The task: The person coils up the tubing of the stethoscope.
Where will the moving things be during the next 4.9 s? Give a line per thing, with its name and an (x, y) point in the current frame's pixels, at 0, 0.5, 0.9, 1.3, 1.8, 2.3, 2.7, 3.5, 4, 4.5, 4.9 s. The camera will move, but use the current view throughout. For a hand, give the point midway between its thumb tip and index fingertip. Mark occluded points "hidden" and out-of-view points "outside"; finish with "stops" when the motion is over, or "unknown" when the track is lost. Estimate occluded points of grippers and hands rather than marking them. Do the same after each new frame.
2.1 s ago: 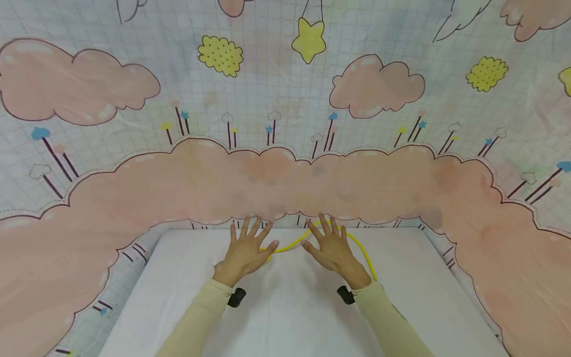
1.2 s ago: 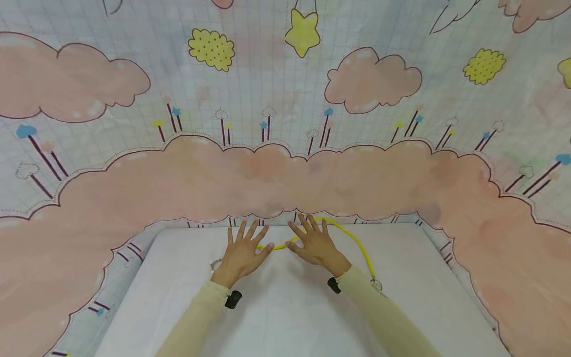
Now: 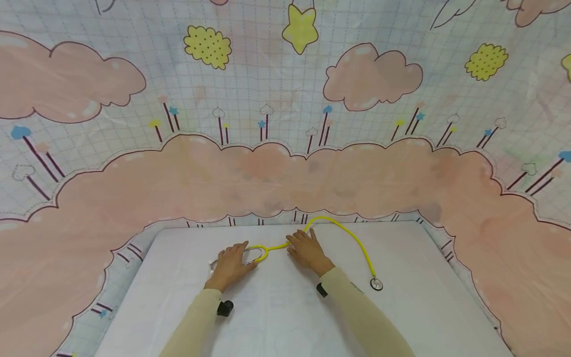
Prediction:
yellow stethoscope: (288, 244) (289, 249) (288, 247) (289, 239) (292, 235) (298, 234) (300, 234) (303, 232) (305, 228) (302, 236) (295, 249)
left hand: (247, 253) (247, 259) (247, 261) (248, 261) (249, 258) (255, 258) (258, 257) (254, 246) (251, 239) (257, 235) (259, 233)
right hand: (282, 243) (287, 250) (287, 248) (286, 239) (289, 236) (297, 236) (301, 235) (308, 235) (315, 238) (303, 251) (296, 261)

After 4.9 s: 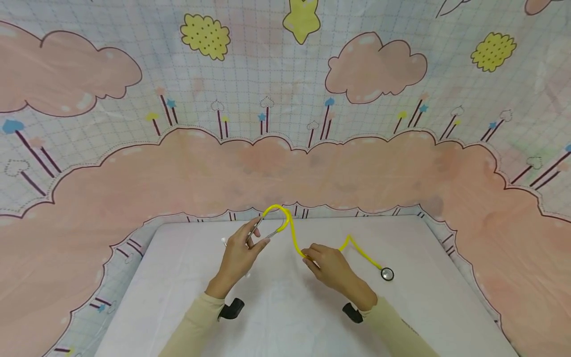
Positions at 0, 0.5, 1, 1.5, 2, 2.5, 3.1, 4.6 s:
left hand: (260, 229) (261, 229) (266, 233) (271, 238) (278, 251) (285, 260) (282, 262) (270, 238)
right hand: (297, 257) (290, 265) (286, 268) (287, 269) (290, 258) (294, 245) (293, 234) (293, 246)

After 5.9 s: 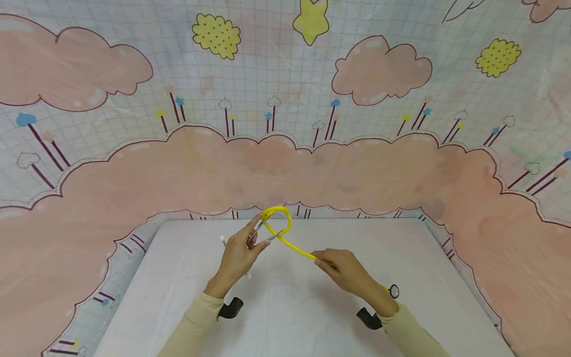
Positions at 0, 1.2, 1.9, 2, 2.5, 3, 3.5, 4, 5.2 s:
yellow stethoscope: (284, 239) (283, 242) (292, 245) (293, 247) (304, 249) (305, 253) (297, 249) (293, 246) (276, 221)
left hand: (260, 227) (261, 230) (273, 241) (275, 243) (286, 252) (290, 258) (287, 250) (285, 247) (260, 224)
right hand: (307, 260) (312, 250) (309, 234) (309, 233) (306, 226) (302, 224) (299, 228) (297, 236) (300, 252)

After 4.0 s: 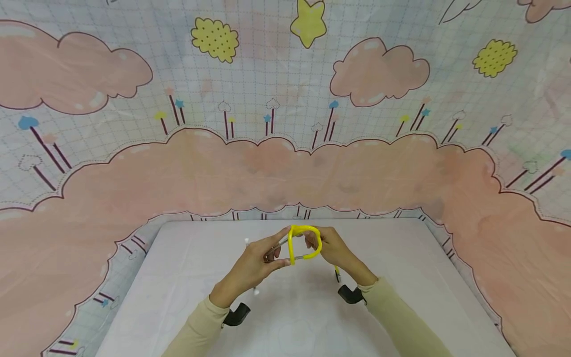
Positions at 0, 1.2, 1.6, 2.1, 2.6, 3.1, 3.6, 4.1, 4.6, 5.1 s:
yellow stethoscope: (293, 246) (275, 222) (268, 219) (268, 222) (270, 227) (274, 231) (279, 239) (285, 244) (295, 256) (304, 267)
left hand: (285, 247) (259, 225) (254, 221) (252, 221) (255, 224) (261, 228) (268, 235) (277, 244) (287, 257) (295, 269)
right hand: (296, 236) (300, 252) (295, 261) (293, 270) (295, 271) (298, 273) (301, 264) (302, 250) (303, 245) (304, 243)

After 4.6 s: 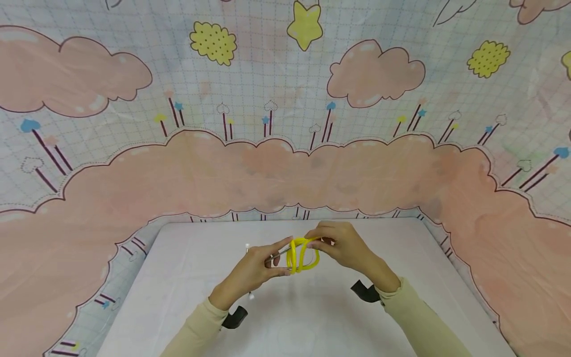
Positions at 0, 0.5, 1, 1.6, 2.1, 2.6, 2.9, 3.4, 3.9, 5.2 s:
yellow stethoscope: (294, 256) (303, 266) (303, 266) (294, 252) (289, 245) stops
left hand: (286, 257) (294, 268) (294, 267) (285, 253) (279, 245) stops

